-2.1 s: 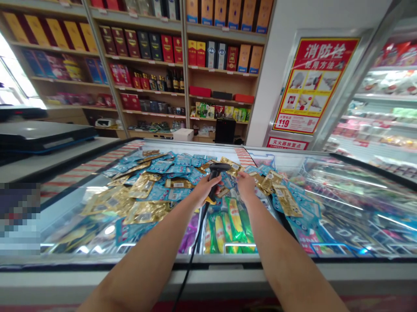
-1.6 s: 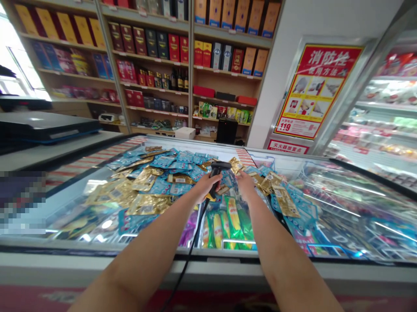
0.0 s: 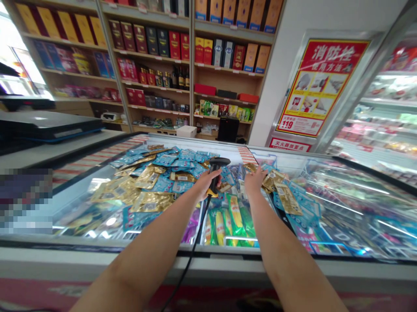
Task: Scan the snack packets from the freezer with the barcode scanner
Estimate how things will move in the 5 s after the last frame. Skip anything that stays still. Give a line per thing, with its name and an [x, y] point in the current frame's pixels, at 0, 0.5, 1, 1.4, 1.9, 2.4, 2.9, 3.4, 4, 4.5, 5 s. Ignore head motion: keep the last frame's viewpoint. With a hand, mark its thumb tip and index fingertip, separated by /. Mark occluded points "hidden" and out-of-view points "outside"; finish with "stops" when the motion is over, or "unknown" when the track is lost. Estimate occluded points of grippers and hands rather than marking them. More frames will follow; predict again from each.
black and yellow barcode scanner: [216, 172] [215, 172] [203, 167] [206, 168] [211, 171] stops
blue snack packet: hidden [225, 174] [219, 174] [222, 173] [228, 172] [230, 174] [230, 173] [234, 163] [233, 162] hidden hidden
left hand: [223, 170]/[220, 176] [222, 170]/[221, 175] [208, 163]/[208, 168] [212, 165]/[212, 172] [218, 169]/[216, 175] stops
right hand: [250, 174]/[257, 164] [228, 175]/[225, 172] [230, 174]/[228, 171] [234, 173]/[235, 168] [239, 174]/[238, 168] [239, 174]/[236, 174] [240, 178]/[234, 174] [239, 178]/[234, 168] [237, 179]/[233, 168] unknown

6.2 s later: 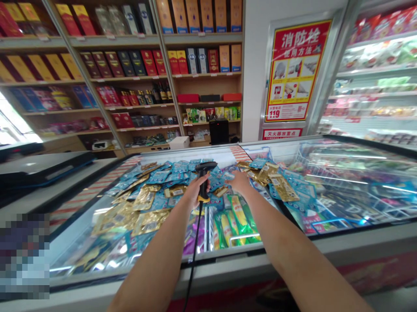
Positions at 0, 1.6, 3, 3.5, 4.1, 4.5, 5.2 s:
blue snack packet: [226, 176] [230, 166] [256, 163] stops
blue snack packet: hidden hidden [215, 183] [214, 182] [226, 172] [231, 167] [231, 167]
right hand: [226, 181]/[232, 174] [232, 173]/[232, 170] [239, 167]/[241, 159] [213, 186]/[218, 180] unknown

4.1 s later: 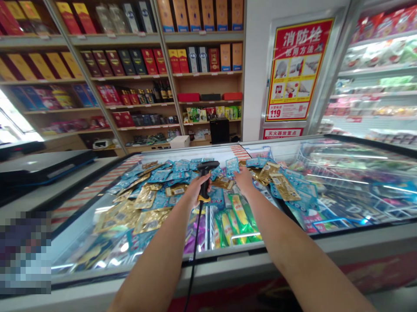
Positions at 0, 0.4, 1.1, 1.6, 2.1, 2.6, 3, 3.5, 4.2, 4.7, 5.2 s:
blue snack packet: [227, 171] [232, 167] [232, 166] [242, 163] [256, 163] stops
gold snack packet: [223, 183] [223, 183] [223, 183] [223, 183] [223, 183] [223, 183] [222, 183] [241, 165] [234, 166] stops

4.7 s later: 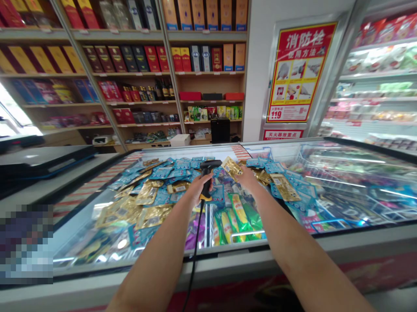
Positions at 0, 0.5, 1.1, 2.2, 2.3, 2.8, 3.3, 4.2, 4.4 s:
black and yellow barcode scanner: [207, 176] [208, 177] [207, 176] [202, 173] [200, 171] [185, 173] [193, 174] [206, 177] [207, 177]
gold snack packet: [232, 168] [232, 166] [265, 163] [276, 174] stops
blue snack packet: [218, 196] [218, 196] [218, 196] [218, 196] [218, 196] [216, 195] [227, 178] [232, 171] [233, 170]
left hand: [214, 174]/[212, 179] [216, 175]/[213, 179] [214, 174]/[213, 178] [206, 170]/[208, 174] [205, 169]/[206, 173] [188, 169]/[190, 171] [197, 172]/[199, 176] [210, 174]/[212, 181] [211, 174]/[213, 181]
right hand: [236, 175]/[236, 172] [236, 173]/[236, 172] [257, 165]/[261, 163] unknown

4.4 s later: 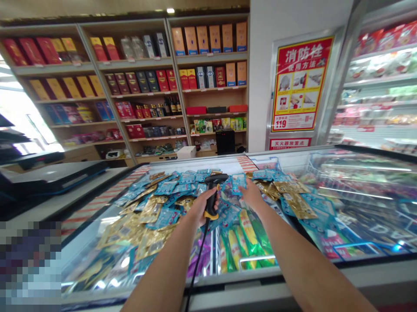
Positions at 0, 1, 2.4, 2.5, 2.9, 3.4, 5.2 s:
blue snack packet: [239, 184] [238, 183] [272, 177] stops
blue snack packet: hidden hidden [229, 214] [229, 214] [232, 209] [235, 202] [236, 184]
right hand: [240, 187]/[240, 184] [242, 188]/[240, 186] [266, 176]/[264, 178] [248, 179]/[248, 180] unknown

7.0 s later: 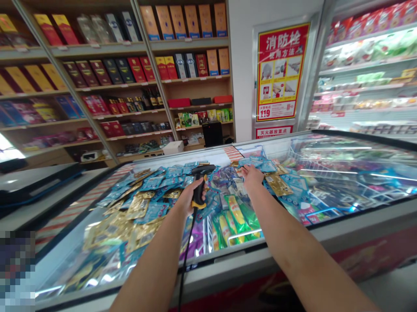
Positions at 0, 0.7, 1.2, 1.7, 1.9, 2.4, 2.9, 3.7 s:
blue snack packet: hidden [212, 197] [214, 193] [225, 173] [225, 171] [225, 174] [226, 172] [228, 169]

